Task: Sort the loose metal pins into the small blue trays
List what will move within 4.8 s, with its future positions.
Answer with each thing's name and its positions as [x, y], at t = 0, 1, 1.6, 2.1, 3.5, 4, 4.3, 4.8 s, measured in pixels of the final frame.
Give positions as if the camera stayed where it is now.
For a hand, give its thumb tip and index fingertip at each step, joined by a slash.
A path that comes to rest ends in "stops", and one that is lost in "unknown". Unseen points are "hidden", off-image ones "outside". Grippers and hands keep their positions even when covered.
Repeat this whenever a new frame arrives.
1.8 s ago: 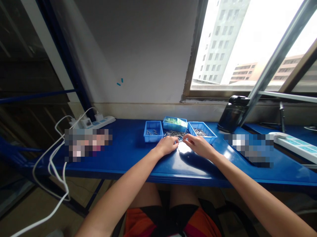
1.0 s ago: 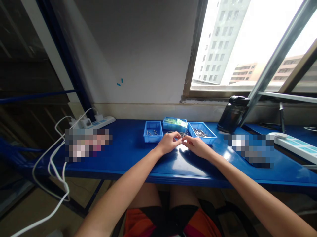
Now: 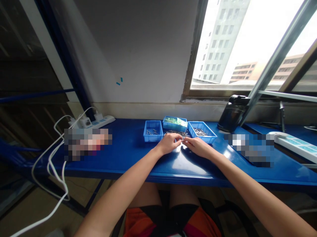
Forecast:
small metal pin: [182, 140] [181, 140] [182, 140] [196, 130] hidden hidden hidden hidden
left hand: [182, 141]/[183, 140] [176, 144]/[176, 144] [181, 140]/[179, 141] [180, 138]/[176, 145] unknown
right hand: [184, 143]/[184, 146] [186, 142]/[185, 143] [185, 143]/[184, 145] [198, 131]/[197, 130] [186, 144]/[185, 145] [186, 143]/[184, 144] [186, 142]/[185, 140] [186, 145]/[184, 145]

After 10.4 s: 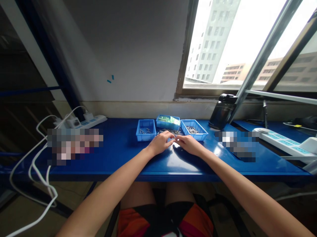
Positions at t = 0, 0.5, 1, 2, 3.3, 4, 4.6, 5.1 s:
small metal pin: [175, 139] [174, 138] [174, 138] [175, 136] [174, 138] [174, 139] [176, 139] [180, 134]
left hand: [174, 141]/[175, 140] [172, 142]/[170, 141] [172, 141]/[169, 142] [170, 141]/[170, 143] [168, 142]/[168, 144] [168, 140]/[168, 143] [169, 139]/[169, 140] [169, 139]/[167, 138]
right hand: [176, 141]/[176, 144] [176, 140]/[174, 138] [177, 140]/[176, 142] [178, 137]/[177, 138] [178, 140]/[176, 140] [178, 140]/[177, 140] [178, 142]/[176, 141] [181, 135]/[179, 135]

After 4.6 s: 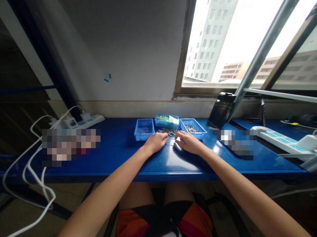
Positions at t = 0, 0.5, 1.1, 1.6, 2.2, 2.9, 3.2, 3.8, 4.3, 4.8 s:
left hand: [168, 138]/[168, 140] [168, 139]/[166, 138] [164, 139]/[161, 136] [162, 140]/[159, 140] [154, 132]/[155, 131] [169, 141]/[167, 142] [170, 139]/[170, 140] [172, 141]/[172, 141] [173, 141]/[171, 142] [172, 140]/[174, 140]
right hand: [177, 141]/[175, 140] [181, 134]/[178, 134] [179, 137]/[178, 135] [182, 137]/[183, 140] [180, 138]/[182, 140] [177, 139]/[176, 139] [177, 139]/[175, 140] stops

